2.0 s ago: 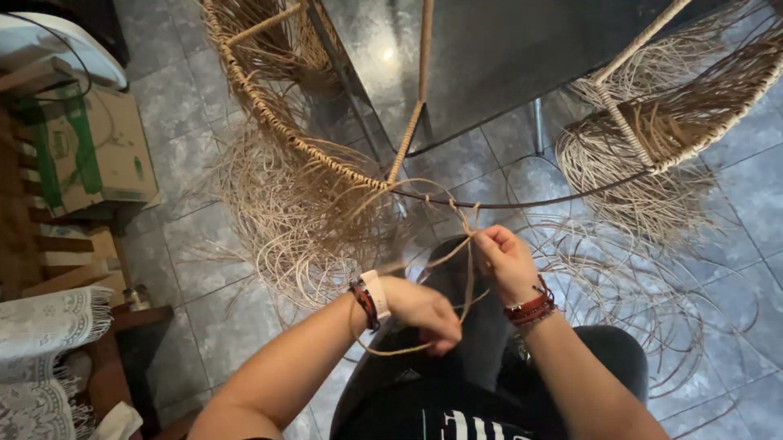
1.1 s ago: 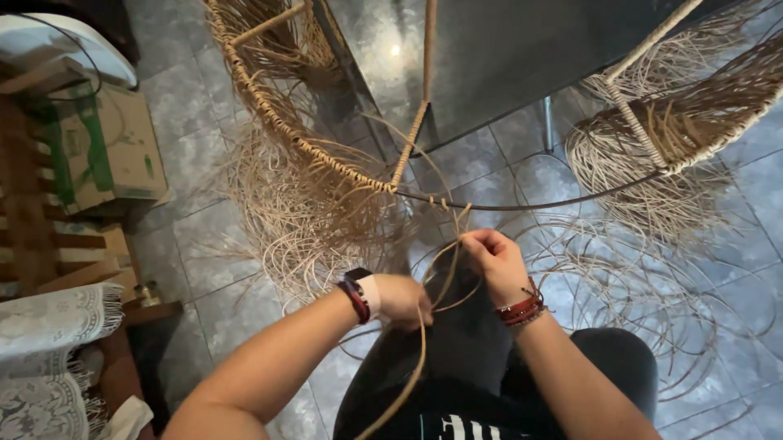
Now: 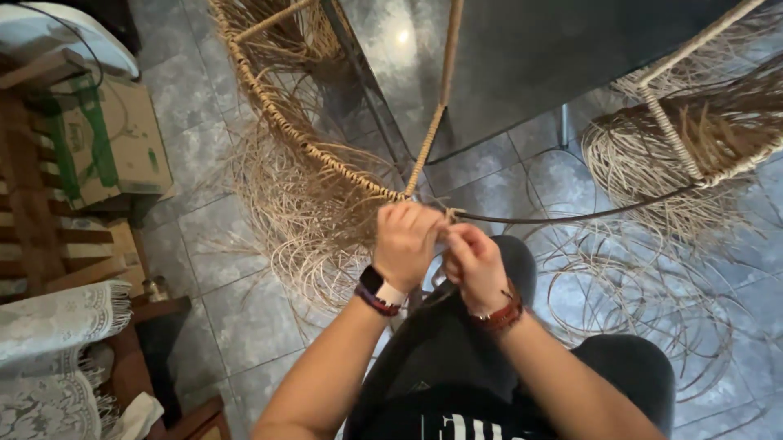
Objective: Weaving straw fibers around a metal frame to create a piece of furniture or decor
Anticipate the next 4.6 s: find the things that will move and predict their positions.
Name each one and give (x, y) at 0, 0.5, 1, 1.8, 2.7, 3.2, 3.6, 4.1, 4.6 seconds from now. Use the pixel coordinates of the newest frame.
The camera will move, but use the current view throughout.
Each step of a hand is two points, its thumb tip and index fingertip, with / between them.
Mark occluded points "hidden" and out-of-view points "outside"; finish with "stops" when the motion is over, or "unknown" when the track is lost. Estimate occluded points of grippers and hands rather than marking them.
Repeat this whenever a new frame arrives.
tan straw strand: (449, 220) (464, 232) (462, 233) (461, 227) hidden hidden hidden hidden hidden
left hand: (443, 220)/(438, 221) (457, 167)/(448, 169) (452, 156)/(446, 163) (462, 248)/(459, 260) (486, 266)/(494, 293) (763, 370)/(743, 367) (682, 291)/(684, 293) (651, 258)/(651, 266) (665, 285)/(651, 300)
right hand: (450, 236)/(445, 234) (473, 262)/(465, 260) (472, 265)/(462, 265) (465, 221)/(462, 216) (494, 237)/(497, 211) (733, 363)/(754, 351) (652, 342)/(664, 336) (591, 295)/(603, 298) (690, 293)/(687, 292)

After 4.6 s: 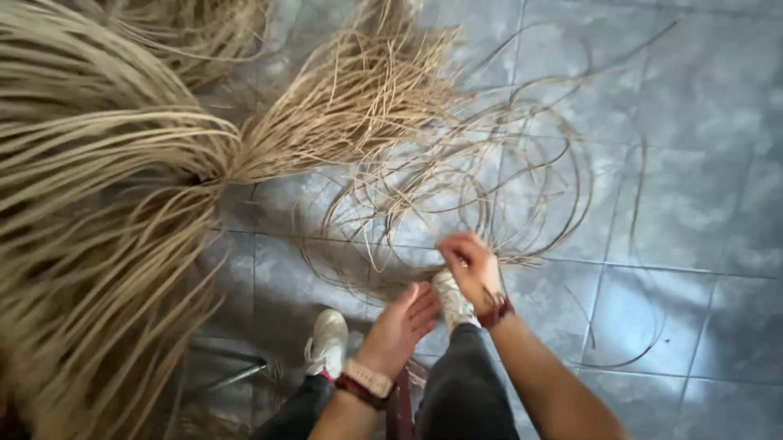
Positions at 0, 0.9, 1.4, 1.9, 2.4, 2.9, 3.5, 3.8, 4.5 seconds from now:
tan straw strand: (475, 226) outside outside outside outside outside outside outside outside
left hand: (412, 286)/(431, 284) outside outside outside outside outside outside outside outside
right hand: (442, 249)/(440, 250) outside outside outside outside outside outside outside outside

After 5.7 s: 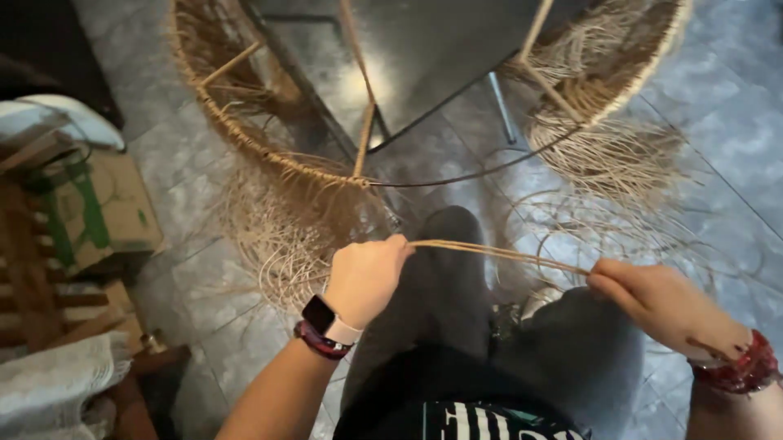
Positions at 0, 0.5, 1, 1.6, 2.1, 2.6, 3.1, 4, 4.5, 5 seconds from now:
tan straw strand: (502, 253) (471, 247) (469, 258) (459, 247) (447, 222) (443, 201) (445, 208) (437, 209) (437, 220) (431, 207)
left hand: (413, 251)/(395, 256) (401, 264)/(396, 245) (453, 284)/(453, 227) (411, 252)/(402, 260) (421, 212)/(429, 201) (415, 204)/(415, 186) (451, 256)/(445, 255) (441, 237)/(443, 241) (456, 260)/(454, 282) (441, 289)/(441, 313)
right hand: (594, 283)/(603, 298) (542, 267)/(553, 272) (495, 262)/(500, 269) (513, 250)/(520, 254) (462, 179)/(456, 178) (451, 169)/(456, 170) (456, 221)/(440, 223) (444, 219)/(444, 213) (445, 212)/(445, 217) (432, 216)/(432, 226)

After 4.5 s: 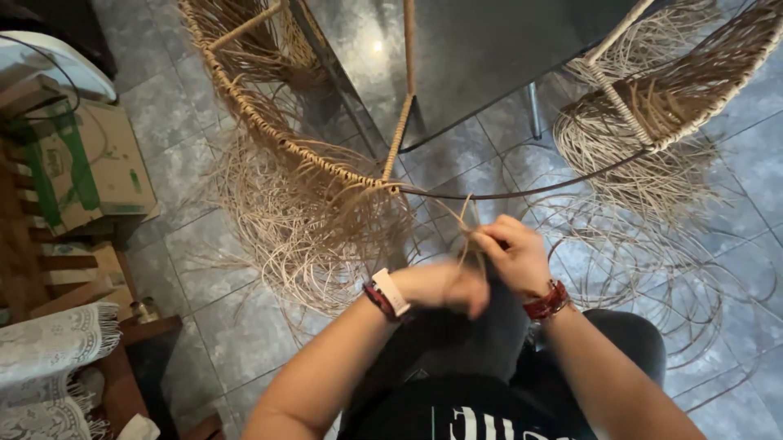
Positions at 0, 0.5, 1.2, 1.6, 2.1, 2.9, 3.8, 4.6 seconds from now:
tan straw strand: (466, 242) (463, 230) (456, 238) (445, 236) (438, 260) (439, 281) (434, 228) (429, 227)
left hand: (483, 291)/(477, 313) (468, 328)/(463, 351) (453, 296)/(449, 306) (454, 265)/(449, 292) (429, 318)/(414, 318) (438, 309)/(426, 319) (426, 241)/(423, 229) (404, 141)/(410, 146)
right hand: (475, 234)/(475, 240) (460, 237)/(459, 248) (456, 241)/(450, 247) (444, 241)/(436, 245) (439, 239)/(432, 239) (441, 241)/(433, 235) (427, 238)/(418, 235) (444, 262)/(442, 265)

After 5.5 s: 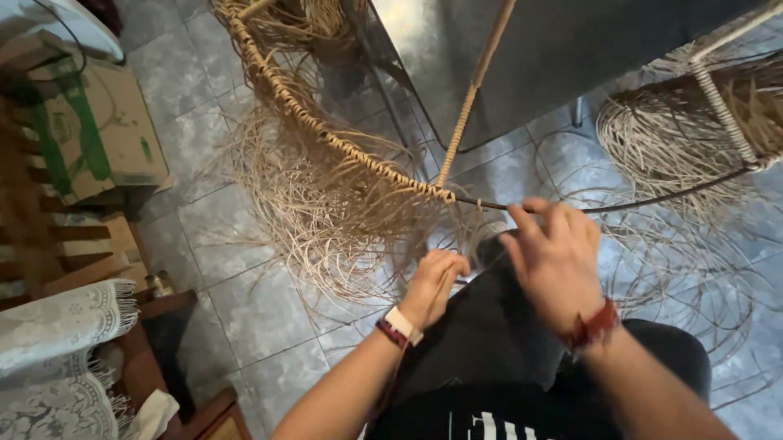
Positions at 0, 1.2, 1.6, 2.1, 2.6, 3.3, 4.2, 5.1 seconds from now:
tan straw strand: hidden hidden hidden (606, 231) (730, 288) outside outside outside
left hand: (461, 264)/(467, 276) (780, 315)/outside (617, 229)/(614, 217) (600, 249)/(601, 237) (699, 307)/(713, 304) outside outside outside
right hand: (503, 235)/(510, 211) (749, 319)/(767, 303) (702, 272)/(714, 256) (671, 273)/(668, 271) (758, 288)/(741, 275) outside outside outside

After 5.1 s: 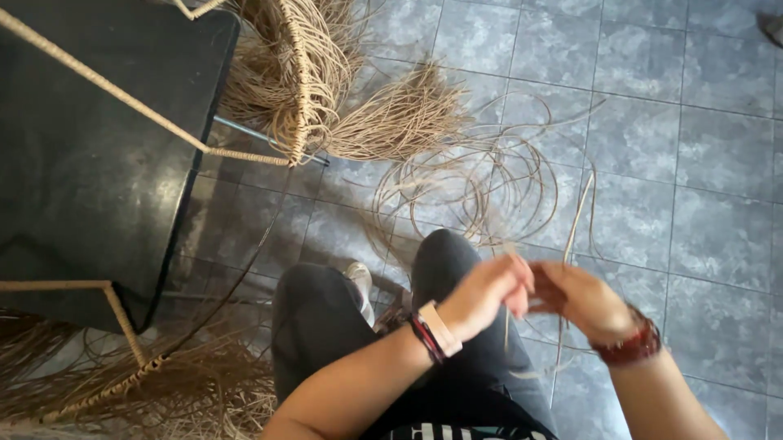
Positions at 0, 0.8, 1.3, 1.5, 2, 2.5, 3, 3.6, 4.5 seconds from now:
tan straw strand: (557, 330) (499, 291) (513, 316) (512, 316) (482, 292) (399, 292) (393, 302) (317, 377) (268, 355)
left hand: (520, 273)/(534, 291) (409, 192)/(436, 200) (499, 244)/(523, 247) (506, 254)/(534, 272) (482, 332)/(485, 270) (313, 330)/(299, 343) (291, 351)/(285, 361) (317, 404)/(281, 358) (210, 401)/(210, 394)
right hand: (545, 268)/(517, 270) (523, 287)/(514, 308) (490, 298)/(487, 316) (490, 300)/(490, 324) (481, 294)/(497, 305) (492, 266)/(511, 281) (501, 276)/(521, 292) (329, 373)/(348, 359) (319, 318)/(332, 316)

